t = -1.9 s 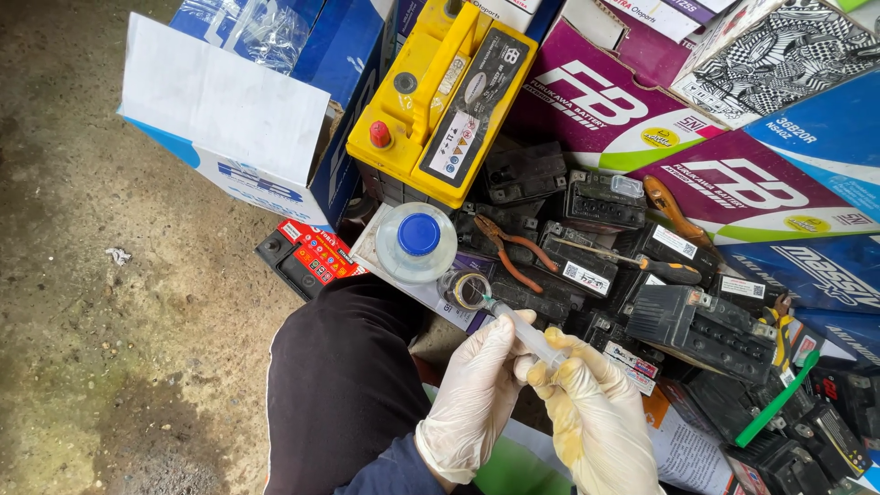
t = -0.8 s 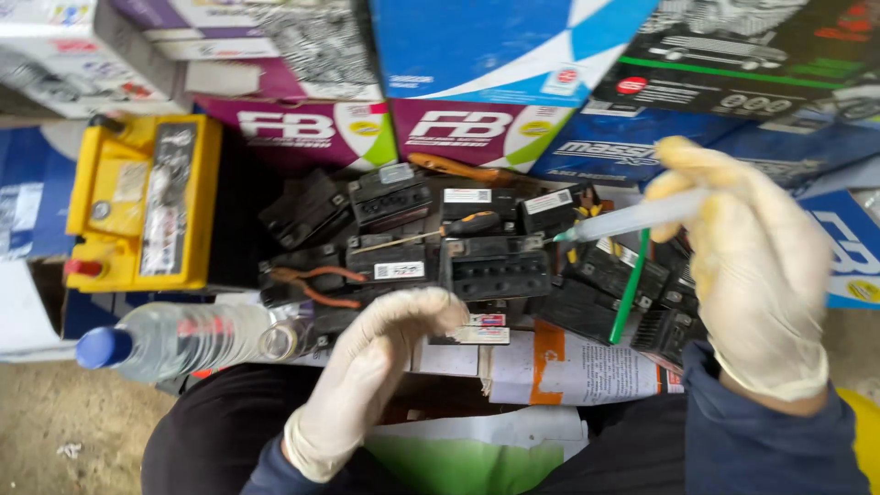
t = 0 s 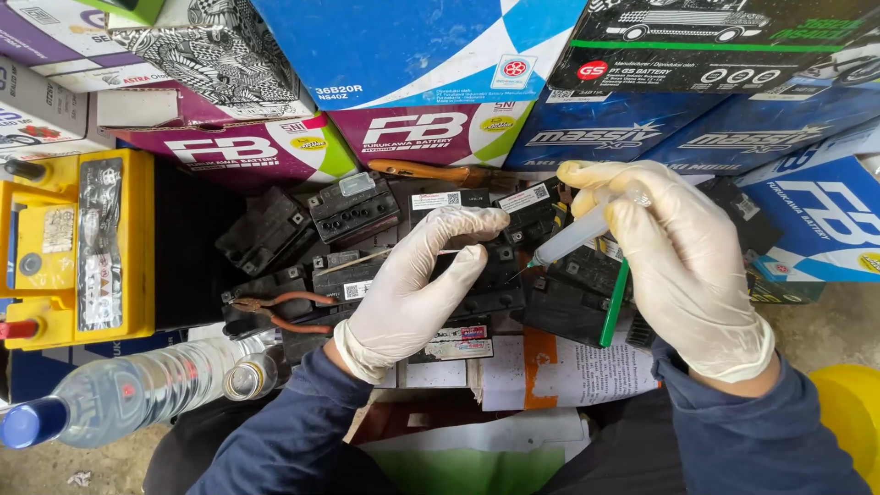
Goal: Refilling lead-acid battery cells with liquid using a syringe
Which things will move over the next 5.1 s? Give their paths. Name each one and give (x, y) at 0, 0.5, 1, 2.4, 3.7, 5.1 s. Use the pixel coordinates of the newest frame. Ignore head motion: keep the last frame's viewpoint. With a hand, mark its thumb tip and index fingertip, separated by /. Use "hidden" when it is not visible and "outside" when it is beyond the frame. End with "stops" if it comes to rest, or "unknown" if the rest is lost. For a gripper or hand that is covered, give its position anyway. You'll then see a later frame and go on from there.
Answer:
clear plastic syringe with needle: (577, 232) (542, 242) (535, 243) stops
left hand: (479, 251)/(498, 225) (500, 250)/(516, 208) (532, 274)/(540, 248) (531, 270)/(537, 242) (519, 235)/(515, 269) (523, 235)/(523, 264)
right hand: (618, 197)/(574, 176) (554, 226)/(534, 183) (535, 236)/(520, 210) (546, 202)/(529, 192) (544, 206)/(531, 198) (539, 213)/(533, 202)

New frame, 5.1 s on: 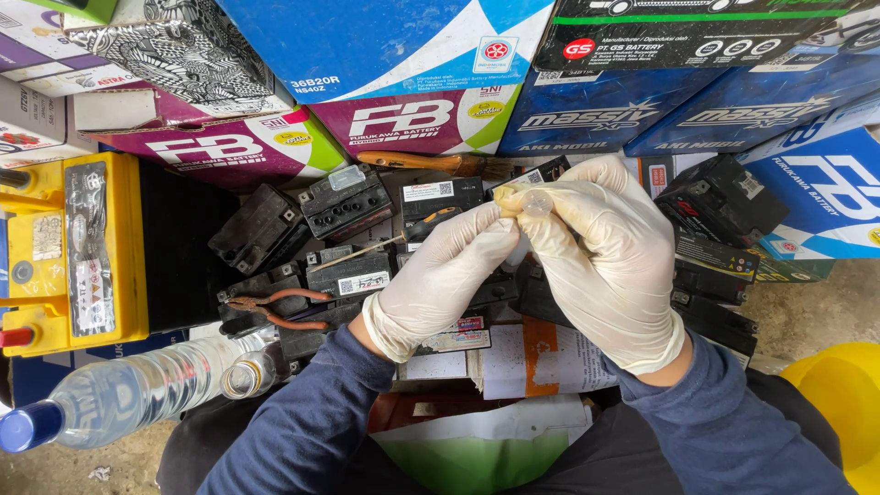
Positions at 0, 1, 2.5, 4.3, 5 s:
clear plastic syringe with needle: (524, 231) (542, 222) (552, 221) outside (363, 434)
left hand: (511, 227)/(514, 257) (521, 233)/(568, 233) (534, 234)/(561, 249) outside (274, 429)/(311, 405)
right hand: (527, 204)/(521, 192) (552, 185)/(533, 171) (575, 174)/(555, 165) unknown

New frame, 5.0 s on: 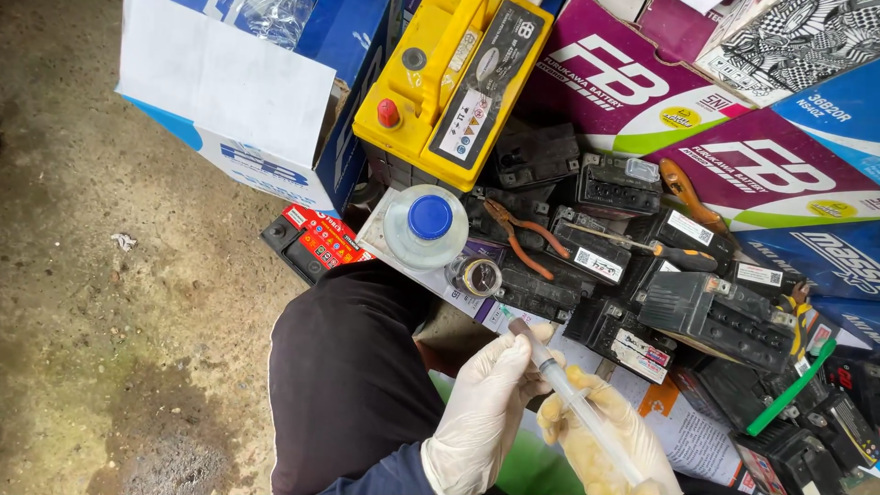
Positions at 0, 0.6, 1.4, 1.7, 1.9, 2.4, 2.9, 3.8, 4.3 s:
clear plastic syringe with needle: (564, 388) (558, 377) (555, 363) (553, 360) (551, 357) (545, 351) (540, 338) (536, 331) (634, 404)
left hand: (523, 339)/(550, 337) (516, 325)/(548, 332) (514, 322)/(544, 320) (517, 323)/(545, 322) (516, 322)/(544, 319) (513, 321)/(541, 317) (510, 316)/(542, 309) (516, 317)/(544, 310) (613, 383)/(628, 400)
right hand: (584, 380)/(559, 371) (639, 455)/(575, 371) (625, 434)/(555, 341) (626, 430)/(558, 346) (624, 424)/(558, 347) (602, 399)/(558, 345) (583, 379)/(548, 339) (570, 364)/(546, 344) (642, 430)/(649, 402)

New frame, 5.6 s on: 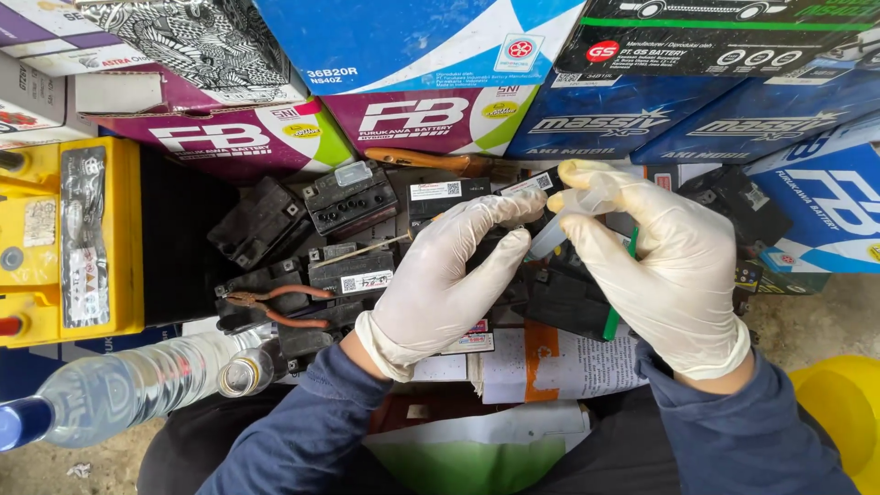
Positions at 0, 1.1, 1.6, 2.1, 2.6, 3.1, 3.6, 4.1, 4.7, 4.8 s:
clear plastic syringe with needle: (561, 227) (534, 225) (535, 221) (535, 219) (537, 227) (540, 223) (541, 220) (547, 213) (540, 222) (541, 221)
left hand: (523, 241)/(538, 207) (533, 260)/(542, 229) (533, 260)/(541, 223) (534, 254)/(545, 242) (531, 201)/(529, 238) (535, 200)/(567, 193) (543, 202)/(575, 197) (545, 199)/(568, 216) (535, 202)/(571, 187) (532, 202)/(562, 170)
right hand: (573, 209)/(565, 200) (545, 195)/(523, 183) (547, 184)/(530, 176) (550, 183)/(534, 177) (542, 191)/(533, 174) (550, 183)/(531, 159) (559, 180)/(540, 155) (557, 162)/(551, 146) (551, 161)/(538, 149) (553, 161)/(541, 150)

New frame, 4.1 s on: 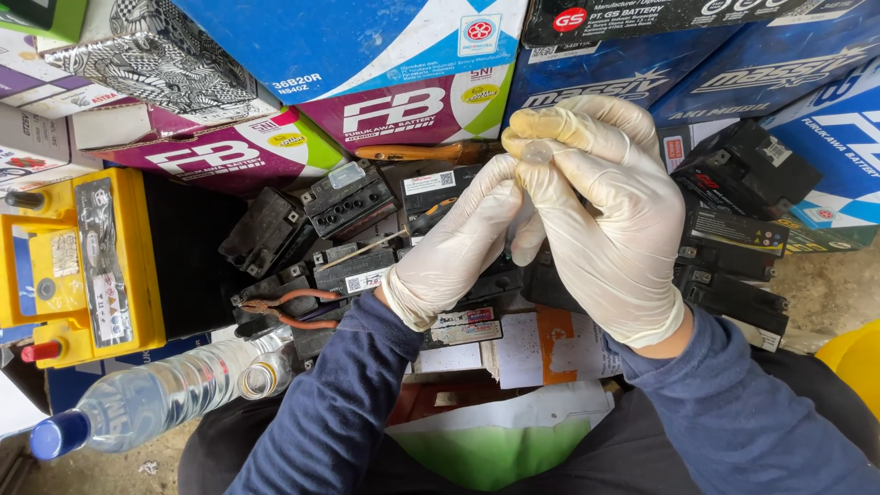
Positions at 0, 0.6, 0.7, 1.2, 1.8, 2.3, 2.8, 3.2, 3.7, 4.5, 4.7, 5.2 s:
clear plastic syringe with needle: (523, 201) (518, 210) (521, 209) (531, 204) (529, 206) (518, 212) (518, 210) (517, 216) (534, 207) (550, 206) (548, 196) (501, 481)
left hand: (516, 187)/(548, 201) (510, 190)/(552, 169) (509, 190)/(543, 151) (524, 194)/(552, 199) (523, 199)/(551, 218) (509, 212)/(539, 200) (510, 212)/(529, 224) (509, 217)/(527, 221) (522, 222)/(550, 212) (530, 229)/(545, 230) (531, 236)/(558, 229) (457, 405)/(486, 352)
right hand: (527, 147)/(520, 131) (519, 147)/(505, 135) (521, 147)/(509, 136) (542, 133)/(526, 130) (541, 140)/(521, 132) (521, 172)/(497, 149) (520, 175)/(496, 152) (518, 177)/(497, 158) (545, 155)/(527, 151) (574, 155)/(543, 145) (620, 210)/(598, 119) unknown

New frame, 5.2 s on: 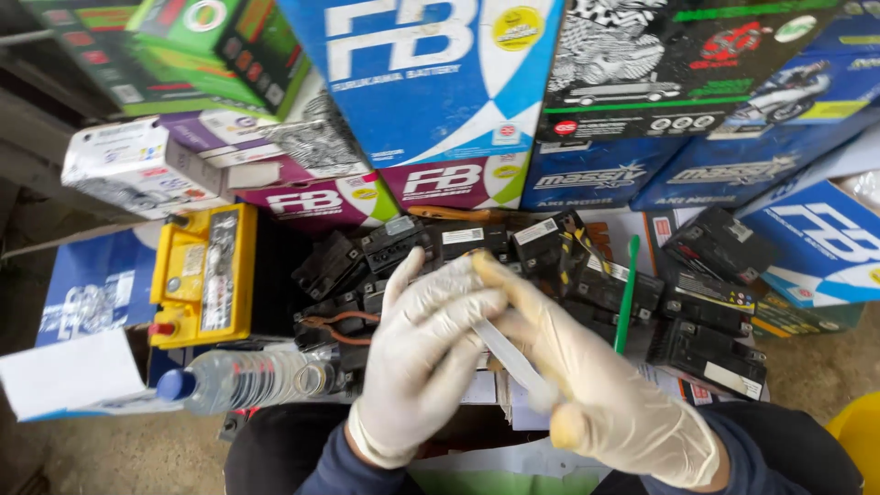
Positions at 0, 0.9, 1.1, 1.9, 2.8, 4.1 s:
clear plastic syringe with needle: (503, 349) (381, 443) (374, 456) (351, 442) (351, 424) (337, 412)
left hand: (478, 330)/(498, 298) (322, 458)/(358, 437) (340, 435)/(370, 405) (334, 414)/(358, 399) (335, 406)/(358, 388) (327, 404)/(348, 384)
right hand: (570, 421)/(478, 260) (409, 476)/(390, 437) (400, 479)/(378, 455) outside/(344, 420) (346, 457)/(350, 406) (343, 428)/(341, 401)

